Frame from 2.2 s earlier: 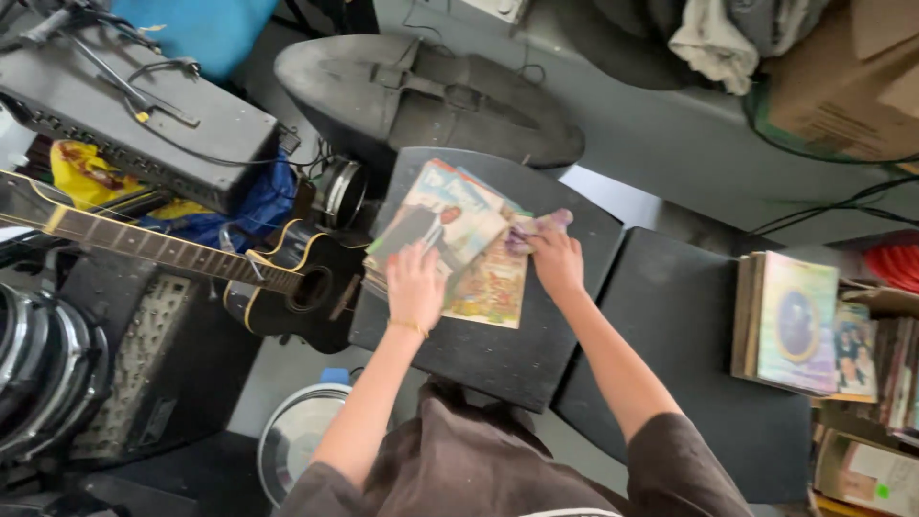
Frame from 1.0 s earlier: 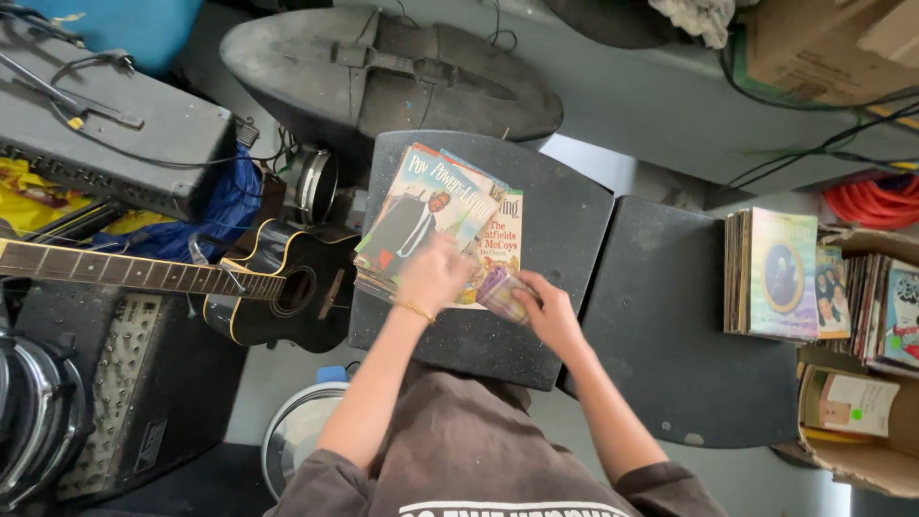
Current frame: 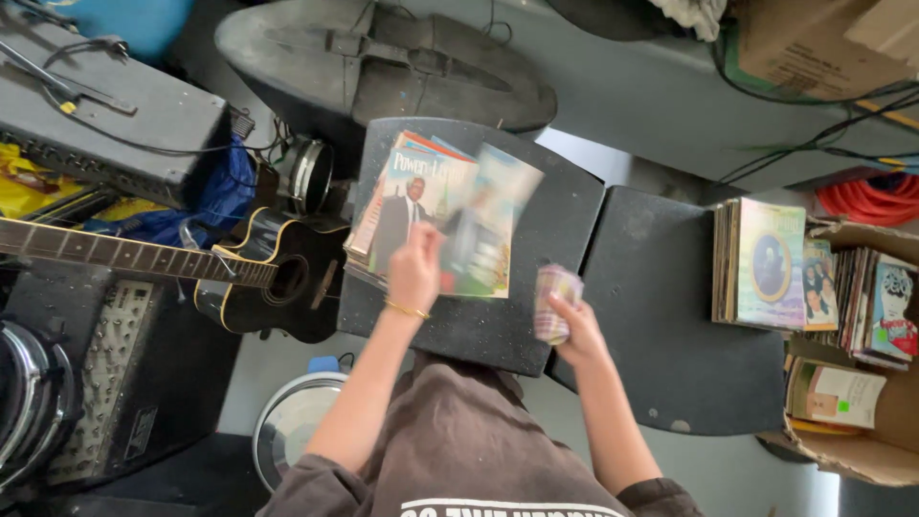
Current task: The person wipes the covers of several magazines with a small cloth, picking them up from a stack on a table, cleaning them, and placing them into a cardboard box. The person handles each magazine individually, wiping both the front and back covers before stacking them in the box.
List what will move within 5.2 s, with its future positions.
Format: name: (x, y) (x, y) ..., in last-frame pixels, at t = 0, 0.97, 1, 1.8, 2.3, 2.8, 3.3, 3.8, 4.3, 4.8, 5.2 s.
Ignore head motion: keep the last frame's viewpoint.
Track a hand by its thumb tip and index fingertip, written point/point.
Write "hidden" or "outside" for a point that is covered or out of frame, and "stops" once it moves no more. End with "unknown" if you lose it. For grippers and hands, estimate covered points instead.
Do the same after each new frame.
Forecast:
purple plaid cloth: (554, 302) (473, 293) (477, 303) (595, 211) (661, 307) (483, 305) (518, 248) (578, 220) (538, 260) (475, 311) (505, 319)
magazine with suited man on cover: (485, 218) (522, 284) (520, 284) (527, 287) (538, 286) (520, 299) (515, 311) (507, 295) (504, 300) (515, 302) (514, 302)
left hand: (442, 235)/(438, 235) (500, 341)/(476, 307) (501, 341)/(476, 306) (522, 287)/(527, 259) (521, 250)/(512, 234) (504, 347)/(501, 361) (504, 349)/(498, 362) (491, 336)/(479, 352) (501, 348)/(515, 327) (504, 362)/(516, 341) (518, 372)/(516, 340)
right hand: (554, 294)/(554, 290) (496, 280)/(480, 267) (499, 294)/(478, 280) (585, 221)/(592, 200) (657, 297)/(653, 283) (499, 295)/(474, 284) (529, 260)/(517, 240) (580, 231)/(589, 200) (539, 277)/(532, 254) (502, 297)/(473, 281) (516, 306)/(501, 280)

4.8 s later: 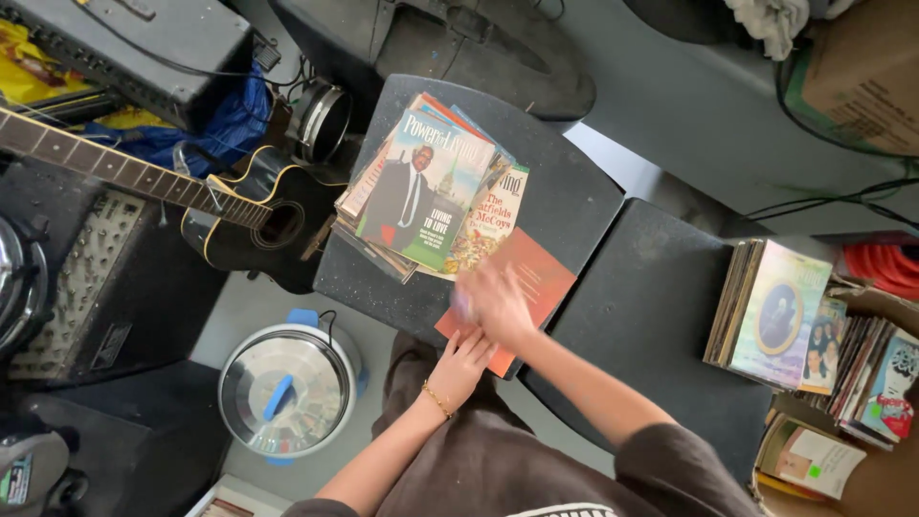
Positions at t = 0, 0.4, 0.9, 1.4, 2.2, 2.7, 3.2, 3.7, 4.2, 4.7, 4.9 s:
purple plaid cloth: (464, 302) (492, 317) (636, 283) (575, 278) (535, 238) (545, 262) (568, 278) stops
magazine with suited man on cover: (507, 302) (505, 301) (505, 313) (507, 295) (490, 314) (493, 314) (616, 324) (773, 350) (751, 329) (752, 330) (758, 332)
left hand: (481, 360)/(498, 341) (493, 372)/(499, 340) (520, 281)/(550, 245) (474, 315)/(466, 321) (461, 348)/(453, 358) (460, 349)/(454, 354) (622, 413)/(641, 412) (694, 444)/(723, 445) (672, 396)/(697, 393) stops
right hand: (495, 294)/(468, 270) (506, 306)/(497, 277) (624, 280)/(633, 260) (559, 283)/(564, 265) (526, 258)/(530, 231) (546, 276)/(550, 245) (696, 300)/(685, 275) (833, 346)/(834, 344) (796, 312)/(831, 297) (791, 308)/(829, 295) (804, 311)/(849, 305)

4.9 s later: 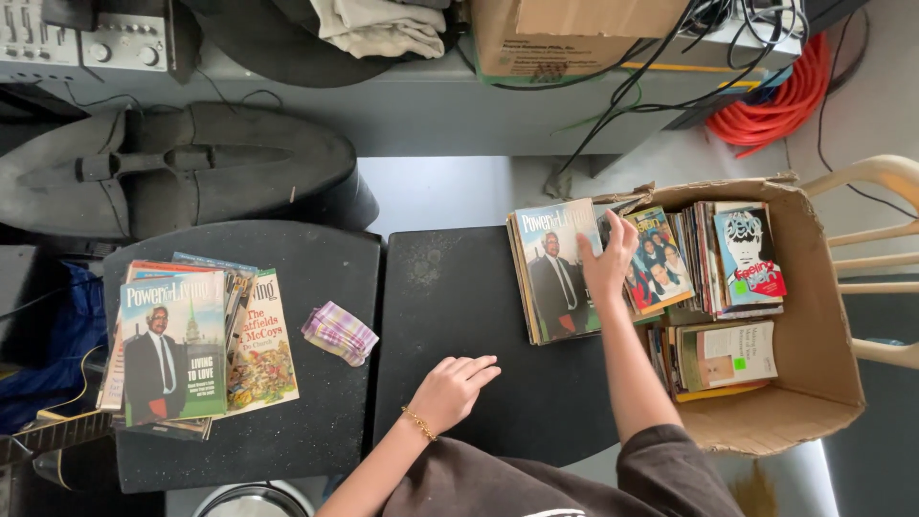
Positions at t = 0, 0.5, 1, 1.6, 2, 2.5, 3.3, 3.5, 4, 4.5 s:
purple plaid cloth: (339, 333) (339, 333) (335, 320) (377, 329) (331, 355) (410, 306) (275, 375) (278, 275) (330, 315) (376, 271)
magazine with suited man on cover: (564, 270) (581, 253) stops
magazine with suited man on cover: (174, 348) (174, 348) (193, 339) (174, 354) (205, 365) (255, 381) (271, 364) (269, 374) (282, 370) (324, 358)
left hand: (478, 384)/(495, 369) (428, 406)/(431, 405) (275, 380)/(249, 345) (274, 394)/(253, 374) (216, 401)/(187, 405) (271, 396)/(263, 381) (302, 421)/(285, 397) (301, 422)/(285, 399) (300, 423)/(289, 400) (352, 335)/(355, 295)
right hand: (579, 235)/(605, 212) (404, 353)/(394, 346) (345, 331)/(338, 309) (385, 329)/(387, 321) (336, 347)/(340, 341) (393, 319)/(404, 306) (290, 361)/(282, 351) (296, 296)/(271, 269) (357, 326)/(328, 303) (376, 282)/(371, 262)

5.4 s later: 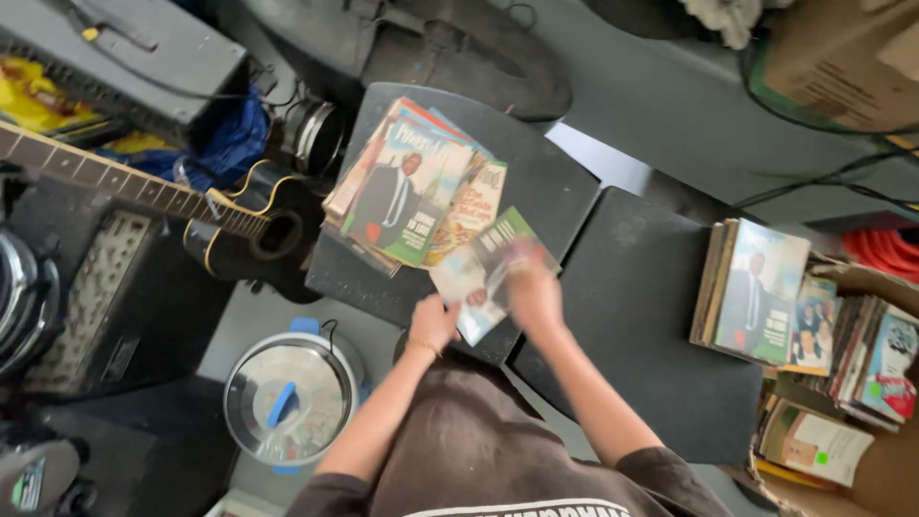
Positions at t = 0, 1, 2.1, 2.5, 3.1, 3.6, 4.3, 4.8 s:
purple plaid cloth: (514, 261) (473, 302) (495, 263) (449, 253) (493, 258) (595, 290) (441, 304) (485, 231)
magazine with suited man on cover: (492, 276) (487, 289) (475, 278) (478, 281) (472, 282) (494, 293) (480, 283) (481, 299)
left hand: (462, 305)/(455, 320) (453, 320)/(454, 332) (464, 340)/(488, 322) (463, 346)/(488, 329) (476, 348)/(487, 335) (507, 262)/(505, 218) (467, 337)/(462, 353) (460, 341)/(460, 358)
right hand: (513, 265)/(501, 251) (491, 299)/(472, 275) (493, 277)/(492, 255) (463, 243)/(445, 225) (518, 262)/(492, 235) (587, 289)/(590, 278) (451, 304)/(438, 278) (486, 253)/(479, 232)

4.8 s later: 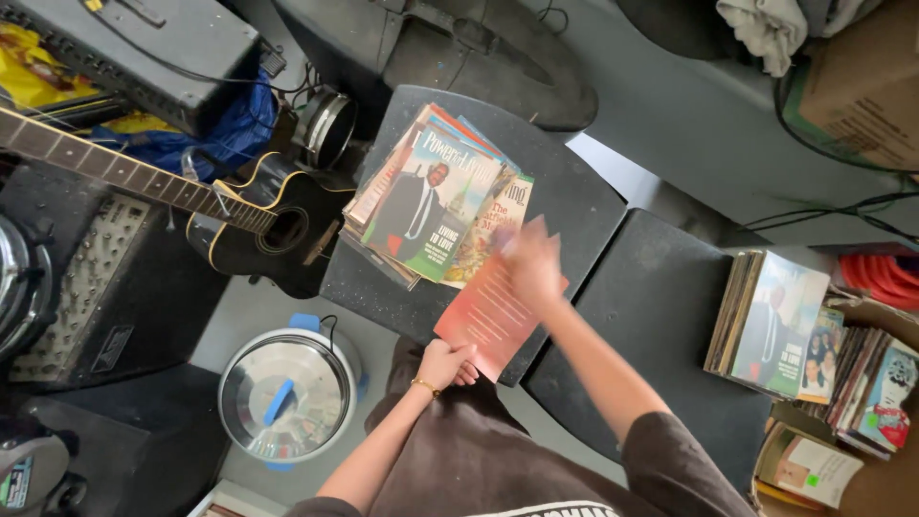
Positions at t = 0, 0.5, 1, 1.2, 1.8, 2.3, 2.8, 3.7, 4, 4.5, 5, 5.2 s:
purple plaid cloth: (507, 238) (508, 221) (531, 240) (546, 252) (546, 252) (546, 252) (546, 252) (546, 252) (544, 244) (564, 252) (570, 281) (610, 286)
magazine with suited man on cover: (500, 309) (488, 307) (490, 306) (526, 304) (763, 336) (762, 324) (754, 323) (787, 321) stops
magazine with suited man on cover: (431, 203) (431, 203) (431, 203) (431, 203) (431, 203) (431, 203) (431, 203) (431, 203) (431, 203) (440, 213) (465, 246) (518, 278)
left hand: (473, 348)/(472, 366) (467, 351)/(468, 363) (469, 351)/(456, 367) (475, 360)/(492, 334) (667, 420)/(677, 421) (651, 391)/(666, 392) (656, 384)/(671, 384) (615, 370)/(625, 366) (501, 298)/(507, 277) (443, 272)/(448, 261) (489, 294)/(487, 294) (526, 328)/(523, 326)
right hand: (506, 261)/(500, 239) (516, 243)/(510, 216) (544, 260)/(538, 228) (570, 263)/(573, 243) (792, 355)/(827, 333) (790, 359)/(824, 346) (778, 352)/(812, 336) (660, 310)/(665, 297) (527, 280)/(550, 240) (556, 263)/(565, 254) (575, 277)/(574, 271) (610, 279)/(620, 271)

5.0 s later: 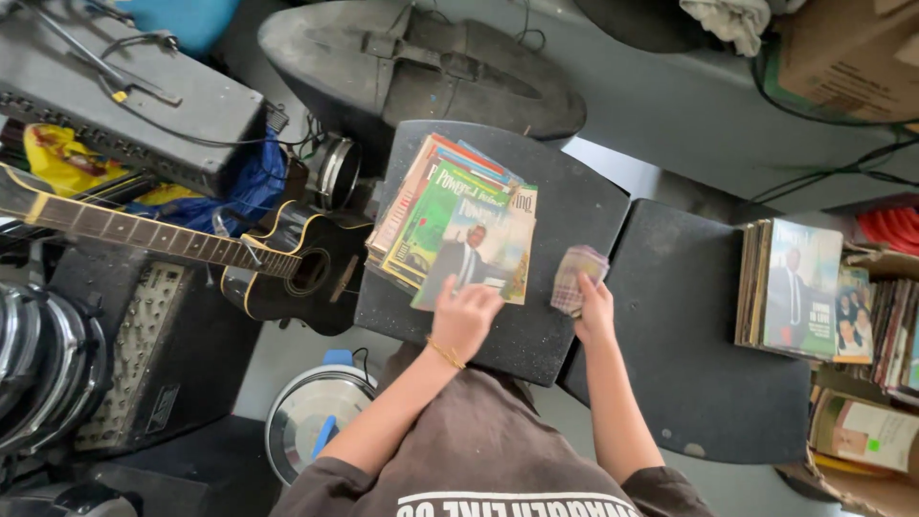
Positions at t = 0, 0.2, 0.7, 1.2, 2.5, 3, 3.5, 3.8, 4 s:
purple plaid cloth: (577, 279) (617, 277) (504, 271) (558, 229) (549, 293) (529, 266) (583, 238) (618, 363) (627, 357)
magazine with suited man on cover: (471, 258) (525, 282) (541, 293) (533, 304) (536, 304) (512, 312) stops
left hand: (500, 300)/(498, 301) (540, 328)/(537, 327) (502, 335)/(481, 293) (503, 342)/(480, 293) (497, 317)/(481, 313) (473, 335)/(460, 334) (495, 297)/(494, 307) (528, 250)/(532, 241) (519, 262)/(520, 253)
right hand: (582, 273)/(580, 268) (616, 271)/(624, 262) (516, 280)/(510, 265) (551, 252)/(552, 248) (544, 310)/(548, 295) (531, 282)/(517, 275) (577, 250)/(583, 236) (614, 359)/(626, 350) (621, 354)/(631, 345)

